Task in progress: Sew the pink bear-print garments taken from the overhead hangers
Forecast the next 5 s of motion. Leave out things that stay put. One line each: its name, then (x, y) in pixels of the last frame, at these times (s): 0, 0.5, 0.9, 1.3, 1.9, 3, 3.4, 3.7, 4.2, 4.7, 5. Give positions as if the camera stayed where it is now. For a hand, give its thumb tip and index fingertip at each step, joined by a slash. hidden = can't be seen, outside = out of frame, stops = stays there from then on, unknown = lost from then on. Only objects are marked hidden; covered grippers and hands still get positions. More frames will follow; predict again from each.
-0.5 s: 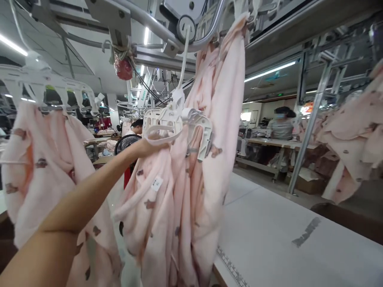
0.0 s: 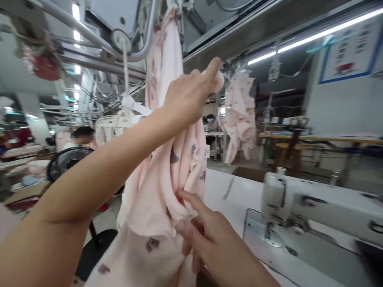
pink bear-print garment: (165, 207) (220, 252) (264, 281) outside outside (266, 276) (262, 278) (266, 286) outside outside outside
left hand: (200, 103)/(214, 76) (249, 210)/(244, 186) (263, 245)/(263, 250) (272, 249)/(276, 256) (268, 258)/(279, 275) (272, 232)/(266, 235) (266, 230)/(268, 236) (267, 228)/(268, 232) stops
right hand: (188, 213)/(185, 214) (272, 211)/(269, 208) (277, 249)/(279, 245) (290, 254)/(276, 242) (282, 259)/(283, 269) (283, 237)/(279, 247) (281, 239)/(284, 246) (287, 240)/(287, 244) stops

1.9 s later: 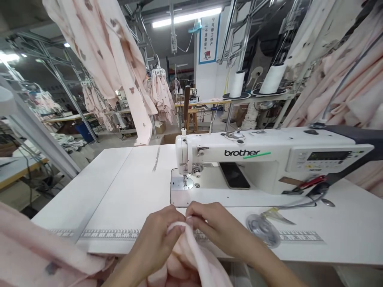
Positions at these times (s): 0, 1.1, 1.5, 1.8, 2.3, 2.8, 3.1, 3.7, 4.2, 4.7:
pink bear-print garment: (187, 261) (183, 234) (183, 227) (186, 228) (188, 232) (188, 230) (188, 230) (187, 235) (186, 233) (186, 227)
left hand: (181, 223)/(189, 229) (182, 192)/(180, 194) (181, 185)/(183, 189) (182, 182)/(183, 185) (182, 181)/(183, 183) (181, 181)/(184, 182) (182, 180)/(184, 182) (181, 180)/(184, 182) (180, 179)/(183, 180) (181, 177)/(183, 178)
right hand: (189, 215)/(191, 224) (189, 191)/(188, 199) (190, 186)/(192, 190) (193, 183)/(193, 185) (193, 182)/(194, 184) (193, 182)/(195, 185) (194, 183)/(195, 185) stops

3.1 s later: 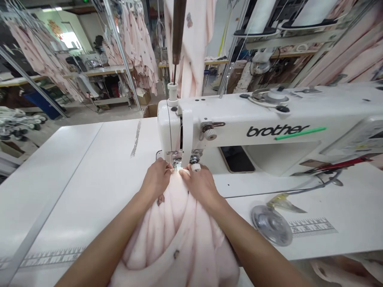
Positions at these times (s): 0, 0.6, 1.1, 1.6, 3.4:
left hand: (168, 169)/(172, 171) (168, 168)/(171, 170) (167, 166)/(170, 167) (168, 165)/(170, 165) outside

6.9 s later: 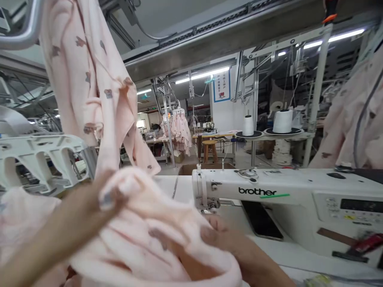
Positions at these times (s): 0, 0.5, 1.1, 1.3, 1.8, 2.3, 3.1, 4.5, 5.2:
pink bear-print garment: (153, 239) (191, 280) outside outside (194, 279) (200, 269) (203, 267) (202, 275) (204, 280)
left hand: (129, 201)/(126, 190) (194, 242)/(196, 247) (193, 254)/(202, 260) (191, 248)/(197, 256) (190, 237)/(192, 231) (207, 223)/(201, 226) (201, 216)/(202, 220) (199, 215)/(201, 217) (200, 212)/(199, 215)
right hand: (199, 231)/(184, 236) (204, 247)/(202, 266) (201, 248)/(204, 254) (194, 249)/(197, 253) (199, 246)/(199, 254) (209, 223)/(212, 231) (211, 219)/(211, 222) stops

